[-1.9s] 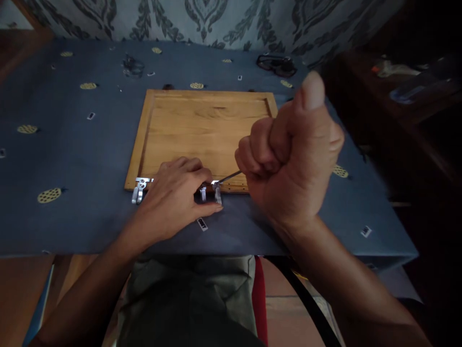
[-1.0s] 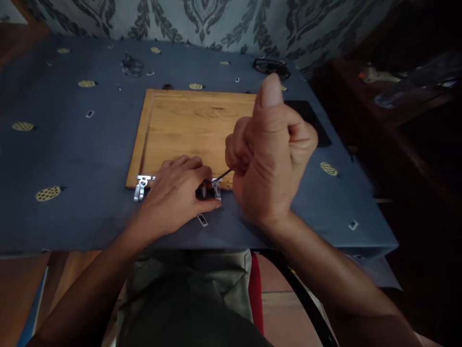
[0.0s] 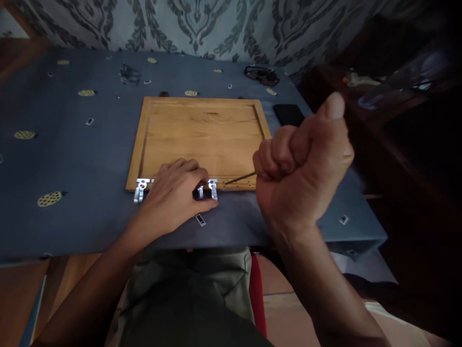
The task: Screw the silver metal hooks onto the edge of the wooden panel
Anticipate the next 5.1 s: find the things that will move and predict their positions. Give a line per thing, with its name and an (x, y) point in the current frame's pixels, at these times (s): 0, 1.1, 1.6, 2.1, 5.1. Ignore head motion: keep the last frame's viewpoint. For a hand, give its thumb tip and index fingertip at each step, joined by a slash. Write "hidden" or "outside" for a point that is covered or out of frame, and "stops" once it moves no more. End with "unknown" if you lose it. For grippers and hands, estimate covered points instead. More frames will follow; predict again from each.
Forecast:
yellow and black screwdriver: (251, 174) (260, 195) (261, 198) (262, 201) hidden
left hand: (213, 199)/(207, 185) (212, 202)/(206, 187) (212, 200)/(214, 185) (214, 181)/(209, 167) unknown
right hand: (335, 72)/(314, 167) (325, 157)/(318, 216) unknown

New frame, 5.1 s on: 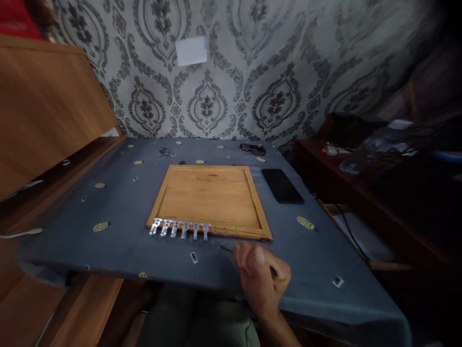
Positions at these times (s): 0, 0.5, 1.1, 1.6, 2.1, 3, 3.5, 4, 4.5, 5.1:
yellow and black screwdriver: hidden (218, 242) (212, 237) (213, 236) (232, 206) (212, 207) (226, 232) (220, 234) (217, 229) (218, 222)
small metal screw: hidden hidden hidden hidden hidden (194, 194) (208, 222) (206, 225) stops

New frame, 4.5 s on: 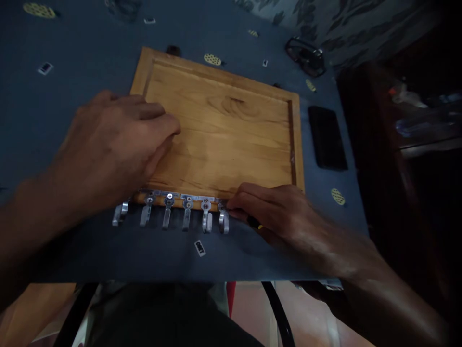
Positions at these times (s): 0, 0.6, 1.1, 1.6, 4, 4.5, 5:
yellow and black screwdriver: (254, 223) (254, 207) (290, 213) hidden hidden hidden hidden
left hand: (170, 132)/(160, 146) (183, 147)/(170, 154) (184, 146)/(174, 152) (229, 250)/(218, 209) (222, 227)/(213, 206) (221, 235)/(209, 203) (166, 96)/(149, 125)
right hand: (243, 205)/(235, 217) (230, 207)/(230, 216) (247, 209)/(246, 214) unknown

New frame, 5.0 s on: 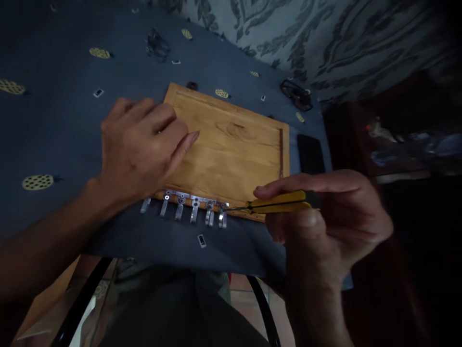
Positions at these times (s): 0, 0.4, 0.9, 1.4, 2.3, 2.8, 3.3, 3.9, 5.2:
yellow and black screwdriver: hidden (251, 216) (256, 240) (260, 239) (270, 227) (266, 220) (275, 219) (275, 229) (281, 226)
left hand: (196, 131)/(177, 144) (214, 164)/(199, 161) (213, 238)/(213, 204) (210, 232)/(207, 204) (211, 234)/(211, 207) (215, 237)/(211, 208) (224, 229)/(213, 210) stops

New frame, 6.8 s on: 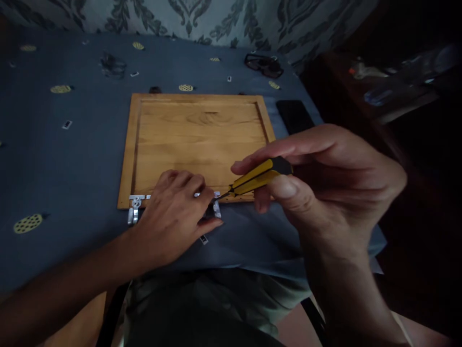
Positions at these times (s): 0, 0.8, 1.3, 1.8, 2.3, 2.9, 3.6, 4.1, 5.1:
yellow and black screwdriver: (249, 181) (239, 189) (241, 193) (246, 193) (243, 190) (238, 197) (243, 197) (240, 202) (233, 214)
left hand: (218, 217)/(213, 196) (217, 216)/(206, 202) stops
right hand: (250, 180)/(257, 155) (245, 189)/(258, 163) (254, 195)/(257, 171) (259, 191)/(255, 174) (259, 188)/(265, 160) (249, 193)/(253, 172) (250, 199)/(273, 177) unknown

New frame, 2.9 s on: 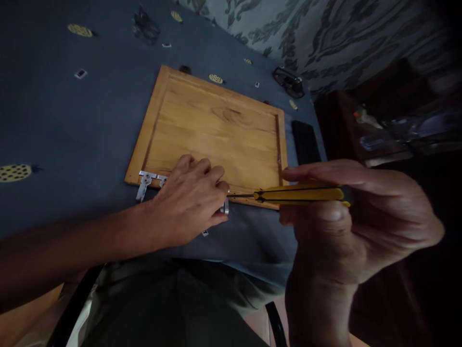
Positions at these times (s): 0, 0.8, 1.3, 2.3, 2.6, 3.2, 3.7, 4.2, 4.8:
yellow and black screwdriver: (284, 195) (287, 196) (284, 201) (277, 210) (278, 209) (279, 205) (275, 203) (279, 199) (282, 194)
right hand: (300, 193)/(313, 173) (299, 200)/(329, 183) unknown

